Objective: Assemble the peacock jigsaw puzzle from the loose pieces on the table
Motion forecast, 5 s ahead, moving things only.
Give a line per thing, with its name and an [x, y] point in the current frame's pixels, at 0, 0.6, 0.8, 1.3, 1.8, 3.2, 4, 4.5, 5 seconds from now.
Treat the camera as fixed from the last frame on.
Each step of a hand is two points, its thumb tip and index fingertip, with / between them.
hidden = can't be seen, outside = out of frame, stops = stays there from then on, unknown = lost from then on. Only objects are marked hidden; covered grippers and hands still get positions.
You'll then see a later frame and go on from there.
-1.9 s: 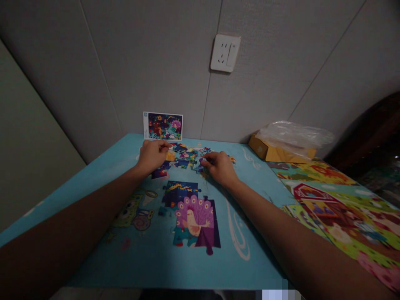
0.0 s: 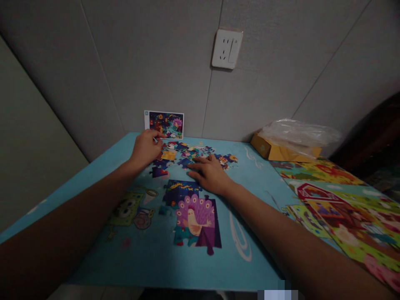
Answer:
orange-yellow puzzle piece: [168, 155] [168, 155] [168, 155] [168, 155] [171, 155] [172, 144] [194, 154] [203, 161] hidden
left hand: [162, 142]/[166, 140] [171, 165]/[155, 164] [174, 165]/[157, 165] [174, 158]/[160, 161] [176, 157]/[166, 150] [169, 146]/[174, 144] [190, 160]/[193, 155] [162, 151]/[168, 146] [174, 160]/[174, 153]
right hand: [188, 172]/[187, 167] [183, 174]/[187, 174] [183, 174]/[183, 169] [184, 172]/[184, 172] [185, 170]/[190, 175] [190, 164]/[190, 169] [198, 155]/[196, 162] [199, 163]/[200, 163] [200, 164]/[199, 160]

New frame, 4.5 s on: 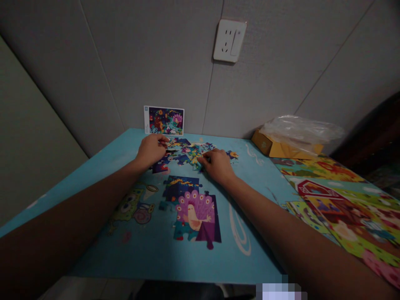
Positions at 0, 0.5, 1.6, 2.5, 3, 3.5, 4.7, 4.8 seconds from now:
red-brown puzzle piece: hidden hidden hidden hidden [170, 149] [180, 143] [197, 161] [198, 160]
left hand: [162, 147]/[168, 142] [174, 155]/[174, 148] [175, 154]/[175, 148] [181, 158]/[175, 151] [172, 155]/[170, 152] [177, 140]/[179, 144] [150, 139]/[145, 139] [156, 143]/[145, 145]

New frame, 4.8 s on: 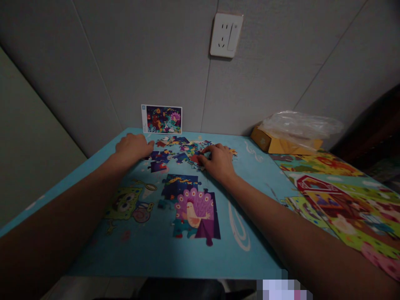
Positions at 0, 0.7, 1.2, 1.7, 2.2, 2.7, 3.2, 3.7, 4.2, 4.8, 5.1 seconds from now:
dark blue corner puzzle piece: [182, 139] [181, 136] [203, 164] [204, 180] [205, 183] stops
left hand: [154, 142]/[143, 145] [160, 148]/[150, 146] [193, 186]/[191, 175] [192, 193]/[191, 179] [191, 194]/[191, 179] [192, 194]/[191, 179] [194, 186]/[192, 178] [191, 169]/[193, 170] stops
right hand: [201, 156]/[202, 153] [178, 141]/[184, 136] [205, 164]/[209, 166] [204, 177]/[207, 178] [206, 180]/[207, 180] [205, 180]/[207, 175] [202, 185]/[211, 189] [203, 190]/[216, 193] [206, 194]/[216, 195] [204, 190]/[215, 193] [190, 200]/[185, 194]

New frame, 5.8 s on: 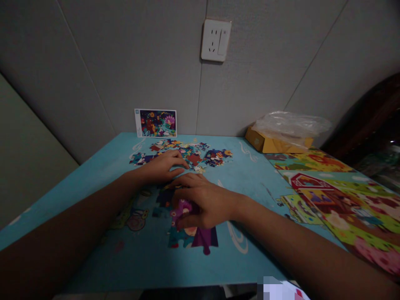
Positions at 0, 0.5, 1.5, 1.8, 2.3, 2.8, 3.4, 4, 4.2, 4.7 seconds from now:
left hand: [185, 170]/[188, 169] [184, 171]/[188, 170] [184, 171]/[188, 169] [184, 170]/[188, 169] [184, 170]/[189, 169] [179, 162]/[183, 163] [182, 164]/[185, 155] [181, 161]/[179, 149] [180, 161]/[180, 150] [180, 162]/[172, 154]
right hand: [177, 231]/[172, 208] [194, 168]/[188, 164] [208, 161]/[211, 176] [203, 158]/[204, 173] [209, 158]/[200, 154] [216, 156]/[209, 155] [202, 163]/[197, 160] [205, 163]/[198, 159] [202, 163]/[197, 158] [200, 163]/[196, 158]

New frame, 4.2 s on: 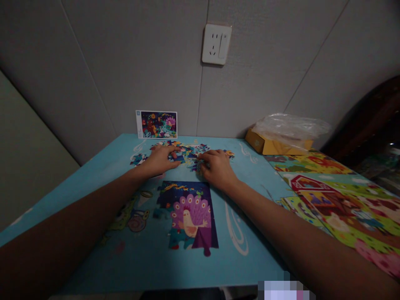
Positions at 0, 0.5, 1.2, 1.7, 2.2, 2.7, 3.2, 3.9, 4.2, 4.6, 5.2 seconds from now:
indigo puzzle piece: hidden [179, 158] [170, 157] [163, 155] [187, 158] [215, 156] hidden hidden hidden hidden hidden
left hand: [181, 162]/[180, 151] [181, 163]/[172, 156] [160, 146]/[162, 144] [172, 161]/[159, 154] [185, 153]/[187, 152] [169, 153]/[161, 151] [173, 158]/[167, 150] [153, 141]/[154, 139] [160, 148]/[159, 143] [183, 162]/[187, 155] [185, 164]/[186, 155]
right hand: [202, 164]/[197, 159] [200, 164]/[196, 160] [214, 155]/[214, 157] [208, 155]/[208, 150] [191, 165]/[191, 165] [215, 156]/[217, 160] [201, 159]/[199, 156] [216, 154]/[218, 159] [216, 157]/[217, 160] [206, 155]/[208, 160] [205, 157]/[207, 162]

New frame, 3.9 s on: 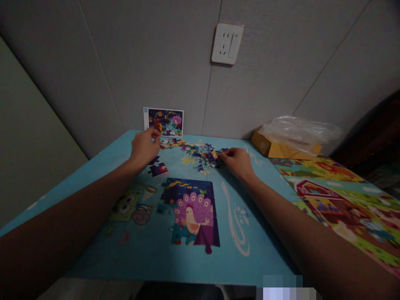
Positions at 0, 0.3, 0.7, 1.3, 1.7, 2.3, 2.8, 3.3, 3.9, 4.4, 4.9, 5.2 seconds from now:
purple and white puzzle piece: hidden hidden hidden hidden hidden hidden hidden hidden hidden [190, 152] [198, 155] [206, 151]
left hand: [160, 138]/[160, 136] [166, 145]/[165, 140] [187, 160]/[191, 154] [189, 162]/[191, 153] [187, 160]/[187, 157] [188, 158]/[189, 151] [175, 148]/[172, 142] [190, 161]/[189, 161] [186, 163]/[189, 153] [185, 164]/[190, 150] [195, 160]/[200, 150] [195, 177]/[191, 169]
right hand: [221, 154]/[222, 159] [221, 157]/[221, 160] [211, 155]/[212, 160] [210, 156]/[211, 162] [209, 158]/[210, 163] [204, 161]/[206, 166] [205, 161]/[207, 166] [205, 161]/[207, 165] [205, 161]/[206, 166] [203, 162]/[205, 167] [197, 162]/[201, 169] [207, 156]/[212, 164]

